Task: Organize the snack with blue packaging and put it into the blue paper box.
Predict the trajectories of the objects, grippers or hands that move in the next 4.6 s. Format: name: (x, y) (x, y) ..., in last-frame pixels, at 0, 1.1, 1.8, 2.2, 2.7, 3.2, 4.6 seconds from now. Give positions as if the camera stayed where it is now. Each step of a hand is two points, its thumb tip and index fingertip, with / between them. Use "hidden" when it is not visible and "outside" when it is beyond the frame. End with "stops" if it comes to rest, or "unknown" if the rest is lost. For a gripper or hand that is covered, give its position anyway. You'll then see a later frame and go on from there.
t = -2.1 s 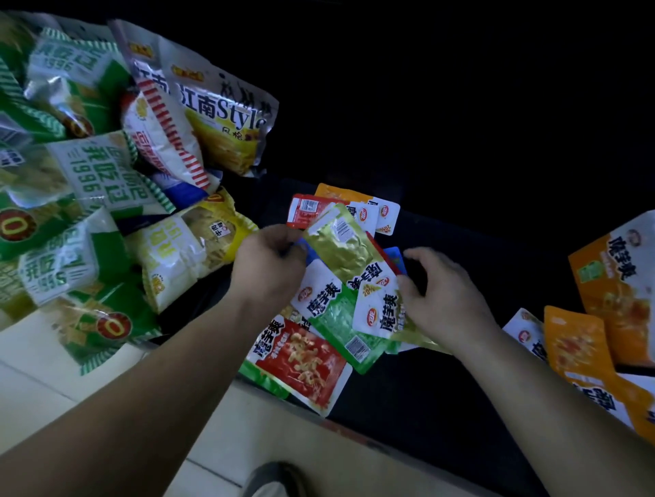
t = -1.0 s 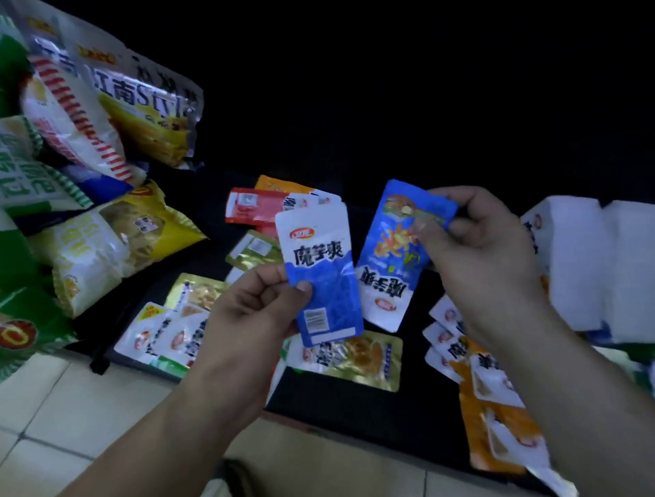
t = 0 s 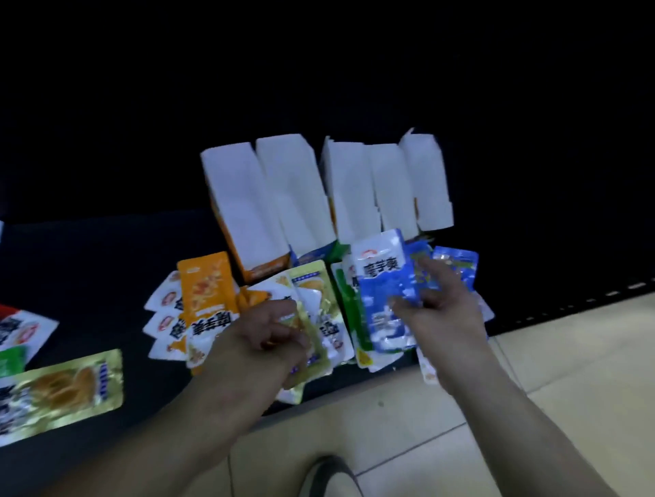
blue snack packet: (387, 290) (430, 289) stops
gold snack packet: (53, 396) (53, 396) (20, 409) outside outside (24, 361) (106, 369)
left hand: (304, 333)/(298, 299) (189, 397)/(206, 379) outside outside outside outside outside
right hand: (389, 299)/(413, 255) (187, 357)/(180, 350) (34, 436)/(45, 364) (7, 415)/(44, 347) outside/(33, 362) (29, 392)/(51, 314) (107, 396)/(128, 332)

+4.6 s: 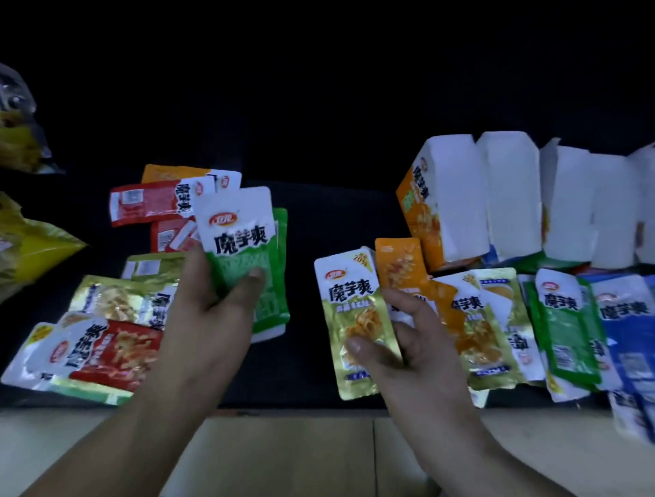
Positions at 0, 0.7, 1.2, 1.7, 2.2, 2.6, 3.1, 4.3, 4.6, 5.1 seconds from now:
gold snack packet: (358, 323) (513, 308) (518, 314) stops
green snack packet: (244, 258) (486, 333) (475, 345) (476, 338) (472, 367) (497, 377) (627, 338) (590, 326) stops
green snack packet: (278, 277) (447, 406) (446, 418) (388, 337) (425, 369) (436, 369) (562, 326) hidden hidden hidden
orange snack packet: (402, 272) (402, 272) (402, 272) (402, 272) (402, 272) (402, 272) (402, 272) (303, 292) (310, 294) (286, 289)
orange snack packet: hidden hidden hidden (408, 287) (408, 287) (408, 287) (408, 287) (356, 302) (367, 299) (347, 288)
orange snack packet: hidden hidden hidden hidden hidden (444, 308) (444, 308) (392, 295) (390, 302) (359, 284)
orange snack packet: hidden hidden hidden hidden hidden hidden hidden (439, 326) (439, 326) (406, 328)
left hand: (258, 267)/(241, 229) (453, 340)/(450, 311) (455, 363)/(449, 308) (392, 349)/(393, 301) (438, 364)/(446, 329) (470, 357)/(454, 328) (516, 356)/(524, 325) (351, 360)/(348, 316) (410, 369)/(399, 316) (391, 381)/(390, 330)
right hand: (352, 346)/(377, 296) (502, 334)/(527, 297) (481, 338)/(484, 317) (457, 331)/(478, 309) (451, 364)/(465, 333) (529, 358)/(535, 347) (599, 328)/(636, 315) (367, 356)/(360, 309) (452, 353)/(446, 309) (463, 360)/(453, 325)

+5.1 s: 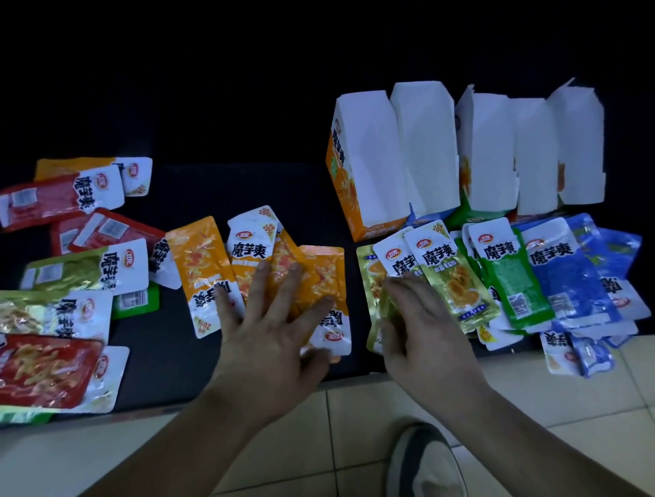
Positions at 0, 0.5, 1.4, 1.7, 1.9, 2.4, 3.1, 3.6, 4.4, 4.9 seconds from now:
red snack packet with food picture: (43, 371) (43, 371) outside (21, 366) (18, 376) (45, 367) (152, 263) (211, 207) (252, 196) (271, 198)
gold snack packet: (107, 380) (107, 380) (107, 380) (107, 380) (107, 380) (107, 380) (112, 375) (93, 327) (102, 293) (102, 298)
gold snack packet: (51, 315) (51, 315) (51, 315) (51, 315) (51, 315) (51, 315) (51, 315) hidden hidden (102, 275)
gold snack packet: (85, 271) (85, 271) (85, 271) (85, 271) (85, 271) (85, 271) (85, 271) (85, 271) (85, 271) (124, 260)
orange snack packet: (205, 277) (230, 274) (186, 317) stops
orange snack packet: (252, 266) (275, 268) (237, 345) stops
orange snack packet: (285, 261) (310, 287) hidden hidden hidden hidden hidden hidden (296, 309) (296, 309)
orange snack packet: (325, 299) (341, 297) (350, 283) stops
left hand: (325, 354)/(325, 304) (314, 355)/(317, 290) (90, 385)/(79, 346) (87, 392)/(55, 339) (12, 383)/(4, 349) (4, 360)/outside (116, 384)/(103, 316) (100, 352)/(77, 308) (100, 319)/(82, 281) (109, 319)/(89, 251)
right hand: (393, 324)/(385, 290) (362, 329)/(340, 299) (120, 350)/(126, 297) (131, 327)/(136, 280) (57, 350)/(80, 281) (32, 337)/(91, 264) (155, 276)/(152, 212) (209, 220)/(218, 166) (270, 208)/(259, 171) (189, 236)/(182, 214)

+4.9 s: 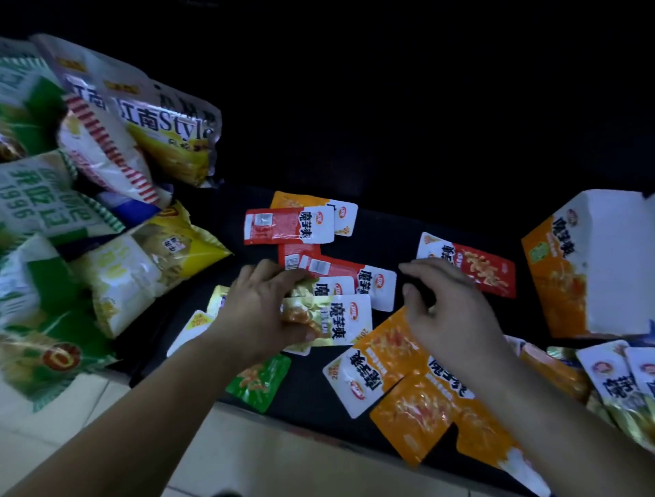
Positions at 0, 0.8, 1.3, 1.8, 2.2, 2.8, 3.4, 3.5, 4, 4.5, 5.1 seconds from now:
gold snack packet: (322, 320) (315, 255) (398, 274) (376, 320) (394, 334) (530, 479) outside outside outside stops
gold snack packet: (302, 292) (340, 358) (346, 341) (315, 307) (355, 328) hidden hidden hidden hidden hidden hidden
gold snack packet: (330, 287) (292, 224) (367, 243) (343, 284) hidden hidden hidden hidden hidden hidden hidden
green snack packet with yellow corner: (233, 364) (233, 364) (233, 364) (233, 364) (233, 364) (233, 364) (233, 364) (233, 364) (233, 364) (233, 364) (193, 370)
orange snack packet: (377, 364) (377, 364) (377, 364) (377, 364) (377, 364) (377, 364) (377, 364) (377, 364) (403, 359) (451, 372) (387, 373)
orange snack packet: (420, 408) (420, 408) (420, 408) (420, 408) (420, 408) (420, 408) (420, 408) (420, 408) (449, 392) (484, 412) (444, 400)
orange snack packet: (547, 384) (547, 384) (547, 384) (547, 384) (547, 384) (547, 384) (547, 384) (547, 384) (549, 378) (524, 365) (526, 377)
left hand: (313, 337)/(307, 272) (337, 281)/(318, 266) (347, 356)/(324, 295) (319, 323)/(319, 302) (360, 342)/(348, 287) (498, 464)/(495, 399) (639, 473)/(632, 420) (624, 474)/(629, 427) (436, 434)/(422, 392) (436, 430)/(445, 386) (282, 386)/(266, 349)
right hand: (408, 288)/(400, 265) (329, 263)/(336, 259) (403, 263)/(416, 240) (385, 300)/(403, 250) (399, 311)/(413, 265) (521, 463)/(532, 397) outside outside (519, 428)/(506, 385) (501, 390)/(507, 342) (335, 344)/(331, 308)

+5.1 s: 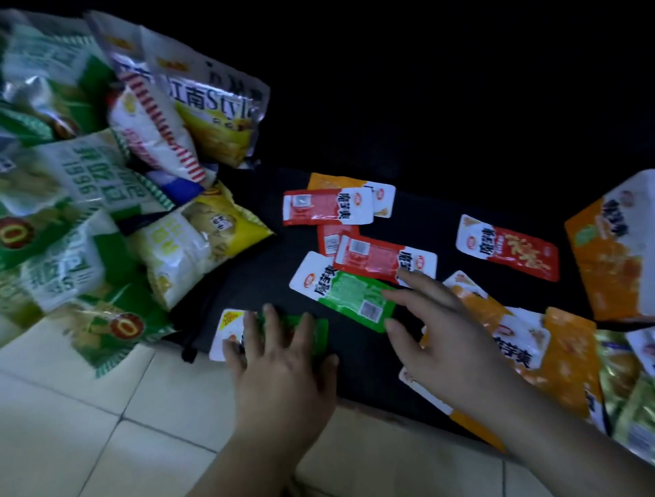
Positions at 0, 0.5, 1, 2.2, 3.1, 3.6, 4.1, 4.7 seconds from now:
green snack packet with yellow corner: (269, 336) (320, 341) (340, 326) (435, 287) (410, 304) (521, 445) (651, 489) outside
green snack packet: (343, 291) (336, 296) (343, 293) (414, 240) (391, 253) hidden hidden hidden
orange snack packet: (353, 187) (353, 187) (353, 187) (353, 187) (325, 219) (474, 373) (622, 422) (647, 423)
red snack packet: (327, 206) (327, 206) (327, 206) (327, 230) (330, 295) stops
left hand: (330, 360)/(310, 325) (306, 346)/(279, 300) (308, 301)/(303, 298) (369, 260)/(359, 215) (317, 237)/(319, 231) (502, 397)/(506, 388) outside outside
right hand: (386, 320)/(379, 286) (343, 327)/(334, 288) (351, 322)/(350, 275) (448, 270)/(465, 231) (424, 291)/(432, 235) (574, 414)/(596, 351) outside outside

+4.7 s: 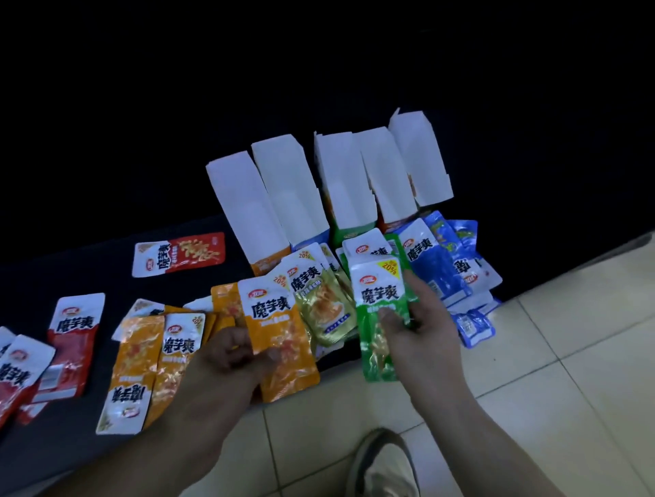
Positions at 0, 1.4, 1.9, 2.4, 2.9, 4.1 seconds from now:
red snack packet with food picture: (179, 255) (179, 255) (176, 254) (61, 313) (38, 346) outside
orange snack packet: (278, 336) (232, 315) stops
red snack packet: (18, 377) (3, 388) (23, 363) outside (4, 379) outside
red snack packet: (70, 346) (70, 346) (78, 342) (43, 367) hidden hidden
left hand: (281, 352)/(276, 342) (58, 393)/(27, 366) (32, 394)/(13, 355) outside outside outside
right hand: (386, 312)/(397, 267) (129, 377)/(132, 357) (123, 294)/(138, 262) (39, 336)/(53, 306) outside/(38, 338) outside

